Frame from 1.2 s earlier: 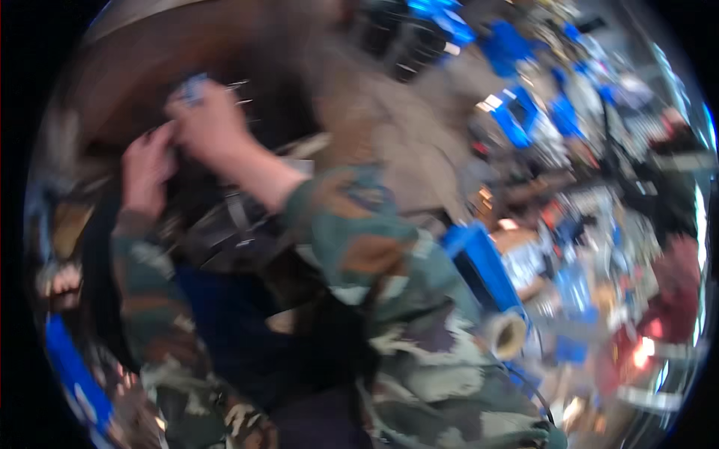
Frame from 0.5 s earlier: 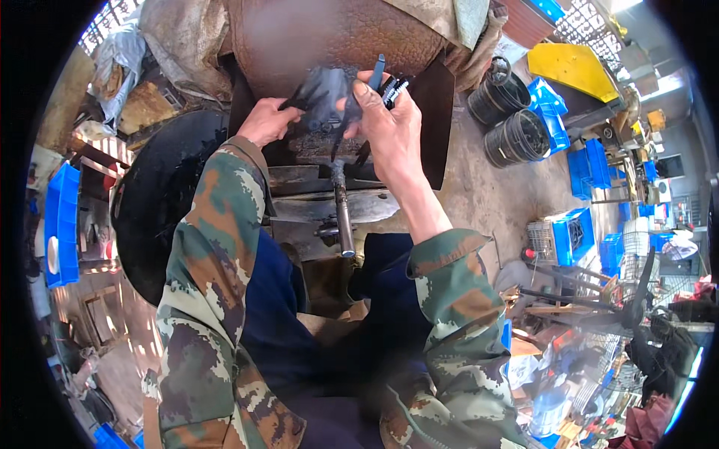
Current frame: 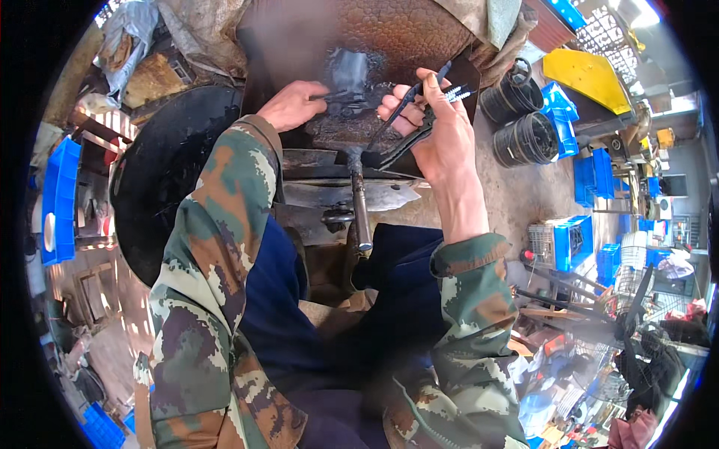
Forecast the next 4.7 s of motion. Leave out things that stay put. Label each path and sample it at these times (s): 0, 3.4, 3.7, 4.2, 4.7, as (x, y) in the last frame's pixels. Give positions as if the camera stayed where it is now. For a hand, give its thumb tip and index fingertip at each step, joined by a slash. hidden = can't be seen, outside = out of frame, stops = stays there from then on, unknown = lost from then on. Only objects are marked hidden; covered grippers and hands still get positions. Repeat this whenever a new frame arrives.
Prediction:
bundle of dark metal plier halves: (418, 126) (261, 325) (335, 286) (313, 304) (294, 320)
small bunch of black metal plier halves: (335, 98) hidden (226, 204) (263, 320) (253, 320)
left hand: (325, 107)/(328, 100) (302, 20)/(298, 19) (227, 268)/(226, 244) (246, 339)/(244, 329) (250, 345)/(239, 323)
right hand: (433, 77)/(420, 74) (260, 331)/(246, 326) (302, 304)/(310, 290) (294, 323)/(278, 297) (279, 337)/(262, 314)

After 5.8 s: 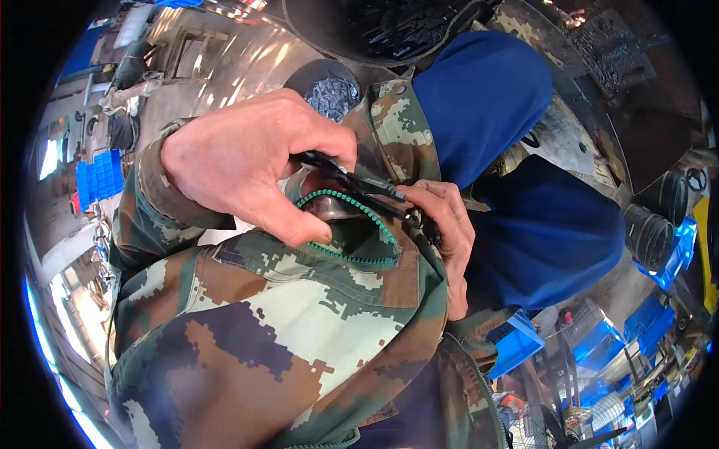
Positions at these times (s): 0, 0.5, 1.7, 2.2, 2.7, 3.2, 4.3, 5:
bundle of dark metal plier halves: (425, 227) hidden (447, 228) (431, 234) (437, 228) (438, 228) (432, 232) (430, 234)
small bunch of black metal plier halves: (354, 183) (388, 162) (410, 171) (389, 161) (386, 156) (382, 155) (370, 151) (365, 150)
left hand: (309, 237)/(323, 182) (344, 196)/(345, 159) (359, 201)/(358, 166) (352, 193)/(348, 162) (357, 191)/(350, 161) (356, 190)/(346, 160) (348, 187)/(339, 158) (349, 188)/(336, 162)
right hand: (394, 232)/(404, 191) (407, 250)/(413, 225) (396, 236)/(409, 189) (388, 241)/(395, 191) (391, 238)/(401, 196) (392, 241)/(402, 197) (390, 240)/(398, 195) (389, 241)/(396, 192)

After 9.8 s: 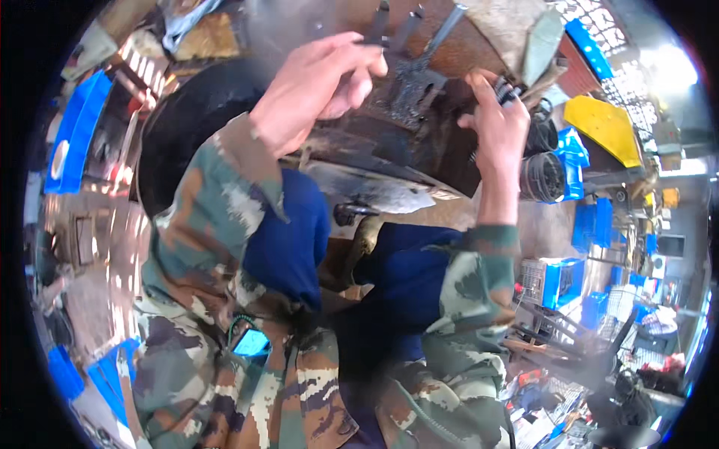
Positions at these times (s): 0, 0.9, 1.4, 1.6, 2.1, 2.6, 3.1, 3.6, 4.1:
bundle of dark metal plier halves: (506, 93) (446, 49) (447, 49) (452, 47) (405, 156) (448, 132) (457, 123) (456, 123) (471, 146)
small bunch of black metal plier halves: (388, 36) (386, 36) (384, 40) (386, 38) (380, 34) (375, 93) (398, 69) (393, 62) (383, 97)
steel lever handle with clamp plate: (440, 36) (450, 27) (450, 29) (451, 28) (411, 163) (386, 190) stops
left hand: (372, 53)/(380, 73) (390, 47)/(395, 54) (388, 48)/(393, 57) (392, 52)/(399, 58) (385, 50)/(390, 60) (365, 96)/(360, 93) (402, 82)/(399, 91) (383, 74)/(386, 84) (369, 101)/(375, 98)
right hand: (478, 77)/(474, 77) (432, 40)/(443, 41) (432, 38)/(441, 40) (433, 36)/(437, 40) (399, 164)/(396, 143) (425, 135)/(422, 131) (451, 97)/(442, 95) (449, 96)/(439, 96) (483, 113)/(469, 114)

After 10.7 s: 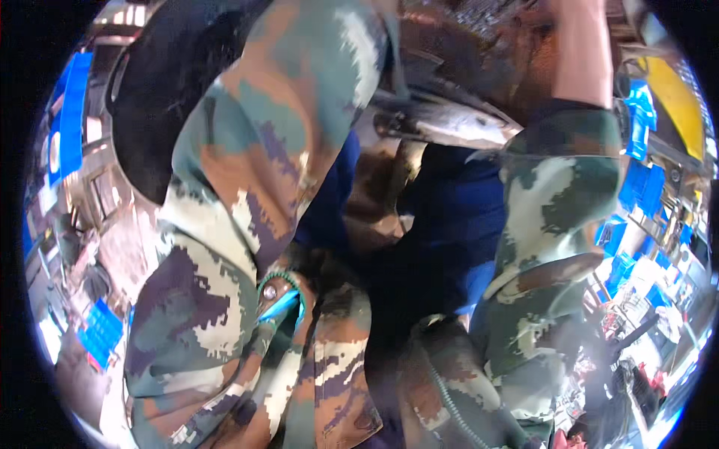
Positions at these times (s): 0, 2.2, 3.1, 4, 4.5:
bundle of dark metal plier halves: hidden hidden (471, 119) (549, 47) (554, 57)
left hand: outside outside outside outside/(506, 12) outside

